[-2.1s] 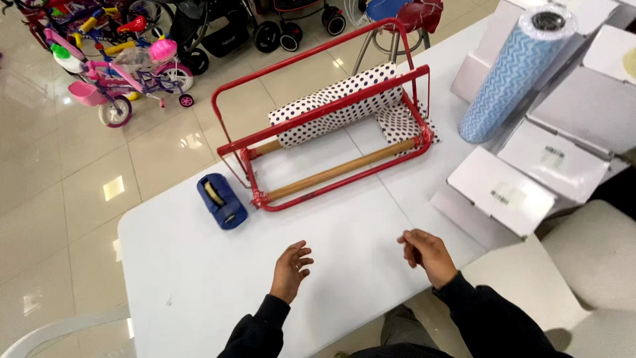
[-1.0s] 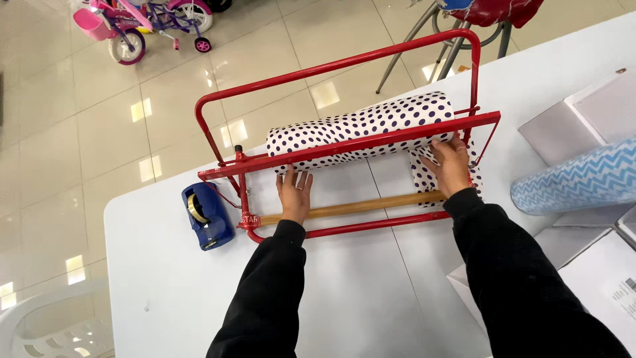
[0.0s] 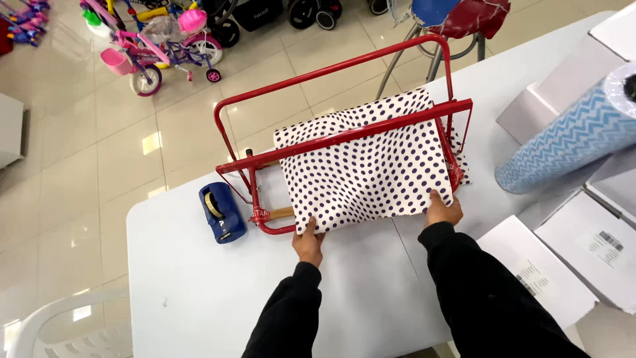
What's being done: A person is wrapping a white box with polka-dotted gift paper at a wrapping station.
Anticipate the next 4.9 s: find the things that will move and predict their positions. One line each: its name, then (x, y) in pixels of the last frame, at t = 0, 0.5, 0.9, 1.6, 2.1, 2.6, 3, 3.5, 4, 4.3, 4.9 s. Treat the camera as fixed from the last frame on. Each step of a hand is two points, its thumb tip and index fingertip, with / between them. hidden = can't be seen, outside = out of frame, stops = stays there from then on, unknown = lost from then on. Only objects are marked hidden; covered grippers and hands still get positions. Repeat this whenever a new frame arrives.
polka-dotted gift paper sheet: (366, 184) (369, 208) (368, 208) (371, 206) (370, 211) (376, 212) (379, 216) (379, 225) (380, 229) (382, 239) (387, 242)
white cardboard box: (532, 273) (532, 273) (518, 279) (625, 286) outside (616, 240) stops
left hand: (314, 215)/(308, 219) (324, 266)/(320, 269) (325, 274)/(318, 274) (327, 278)/(314, 281) (324, 277)/(314, 279) (325, 285)/(321, 286) (327, 298)/(323, 300) (326, 312)/(325, 315) (334, 335)/(331, 341) outside (315, 316)/(308, 330)
right hand: (433, 191)/(445, 193) (409, 266)/(439, 246) (490, 302)/(496, 232) (587, 290)/(594, 195) (630, 261)/outside (438, 233)/(461, 218) (447, 240)/(454, 238) (446, 252)/(460, 245) (448, 270)/(464, 262) (454, 292)/(471, 286) (470, 280)/(490, 276)

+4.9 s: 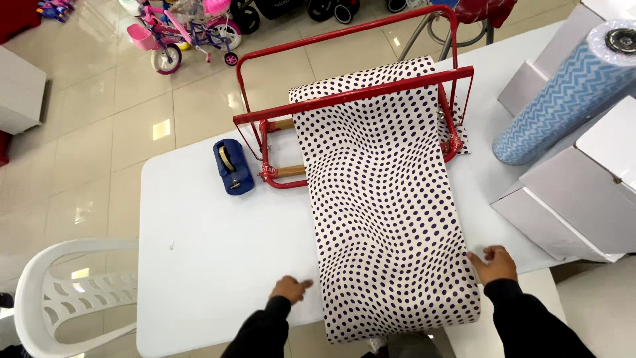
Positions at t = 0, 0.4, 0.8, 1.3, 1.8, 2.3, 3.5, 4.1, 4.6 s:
polka-dotted gift paper sheet: (386, 219) (383, 220) (380, 218) (376, 200) (380, 196) (383, 198) (326, 195) (323, 191) (373, 205)
left hand: (313, 283)/(306, 296) (308, 190)/(297, 192) (311, 134)/(309, 124) (315, 110)/(319, 108) (324, 105)/(319, 90) (326, 106)/(322, 91) (332, 104)/(326, 89) (329, 103)/(326, 90) (303, 140)/(303, 145)
right hand: (464, 255)/(484, 252) (429, 150)/(447, 142) (420, 130)/(427, 137) (419, 113)/(425, 126) (414, 122)/(422, 128) (400, 164)/(421, 154) (331, 184)/(326, 168) (314, 170)/(317, 135) (375, 138)/(403, 103)

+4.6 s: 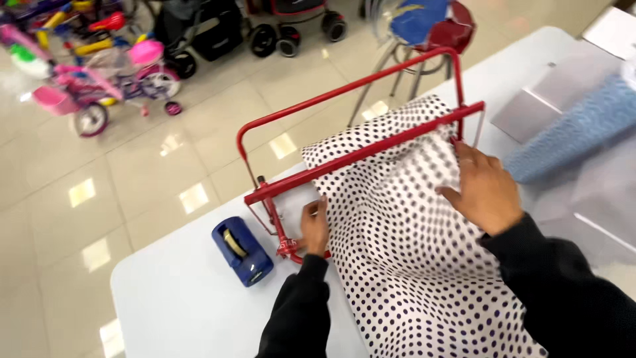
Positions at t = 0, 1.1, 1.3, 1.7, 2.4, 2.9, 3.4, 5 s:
polka-dotted gift paper sheet: (417, 259) (410, 243) (414, 244) (396, 254) (415, 256) (424, 255) (420, 255) hidden
left hand: (323, 199)/(318, 203) (367, 235)/(367, 247) (369, 235)/(372, 251) (321, 190)/(317, 199) (350, 200)/(351, 211) (363, 196)/(365, 207) (363, 191)/(356, 199) (377, 338)/(366, 327)
right hand: (434, 192)/(455, 151) (334, 166)/(329, 166) (333, 165)/(329, 166) (334, 162)/(331, 164) (336, 164)/(337, 168) (341, 165)/(341, 169) (344, 164)/(341, 167) unknown

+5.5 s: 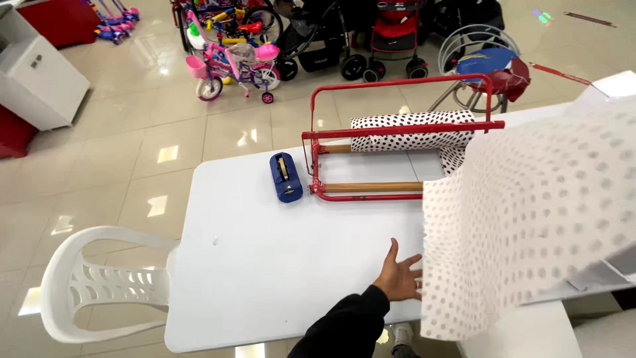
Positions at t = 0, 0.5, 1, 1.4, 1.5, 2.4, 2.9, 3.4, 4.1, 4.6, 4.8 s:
polka-dotted gift paper sheet: hidden (423, 271) (366, 277) (369, 265) (370, 266) (408, 238) stops
white cardboard box: hidden (588, 224) (588, 224) (588, 224) (588, 224) (588, 224) (588, 224) (575, 224) (356, 279) (359, 267) (359, 265)
left hand: (395, 236)/(422, 256) (295, 233)/(291, 233) (258, 262)/(253, 262) (263, 263)/(242, 259) (264, 262)/(239, 255) (374, 269)/(364, 281) (584, 211)/(573, 177) (592, 207)/(570, 187) (367, 305)/(354, 311) (332, 291)/(338, 293) (325, 292)/(332, 299)

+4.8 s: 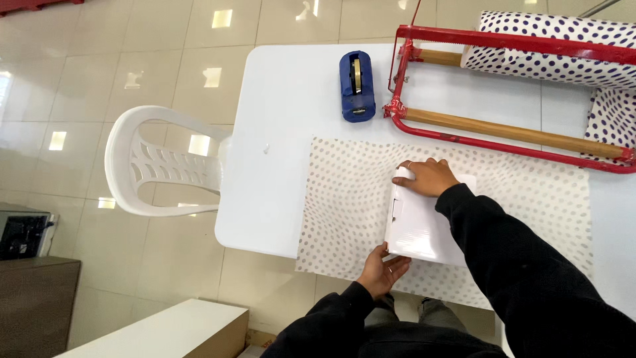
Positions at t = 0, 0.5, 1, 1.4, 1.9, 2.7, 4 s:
polka-dotted gift paper sheet: (378, 219) (450, 226) (479, 233) (520, 249) (502, 250) (508, 240) (371, 199)
white cardboard box: (427, 217) (434, 217) (440, 218) (475, 231) (475, 231) (482, 236) (380, 229)
left hand: (386, 242)/(391, 250) (332, 227)/(307, 213) (334, 228)/(329, 227) (420, 249)/(412, 245) (432, 218)/(457, 213) (435, 226)/(488, 217) (377, 254)/(362, 206)
right hand: (392, 180)/(400, 170) (435, 226)/(449, 196) (431, 228)/(448, 201) (392, 278)/(405, 268) (442, 282)/(438, 286) (446, 252)/(482, 249) (396, 242)/(393, 215)

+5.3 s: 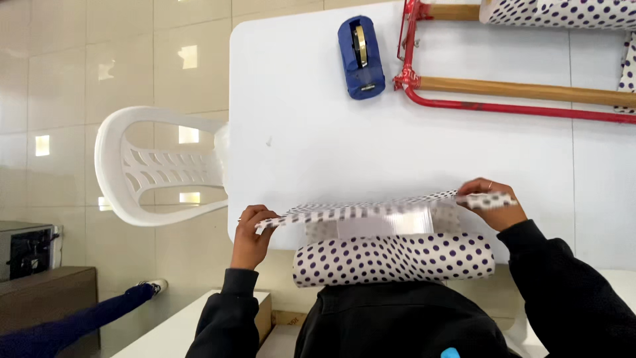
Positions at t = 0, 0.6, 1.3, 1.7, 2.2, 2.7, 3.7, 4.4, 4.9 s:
polka-dotted gift paper sheet: (388, 239) (396, 239) (395, 245) (409, 217) (395, 191) (399, 197) (394, 191) (398, 191) (384, 193)
white cardboard box: (386, 225) hidden hidden (393, 239) (396, 225) (401, 210) (401, 210) (401, 210) hidden
left hand: (270, 233)/(278, 220) (380, 290)/(379, 238) (389, 298)/(396, 280) (349, 251)/(339, 233) (347, 229)/(342, 226) (343, 258)/(333, 248) (354, 208)/(340, 197) (400, 245)/(388, 196) (403, 267)/(392, 224)
right hand: (476, 210)/(461, 192) (472, 226)/(462, 217) (463, 217)/(469, 194) (447, 200)/(455, 167) (425, 225)/(439, 198) (468, 255)/(470, 252) (453, 203)/(456, 205) (415, 226)/(414, 200) (398, 226)/(392, 198)

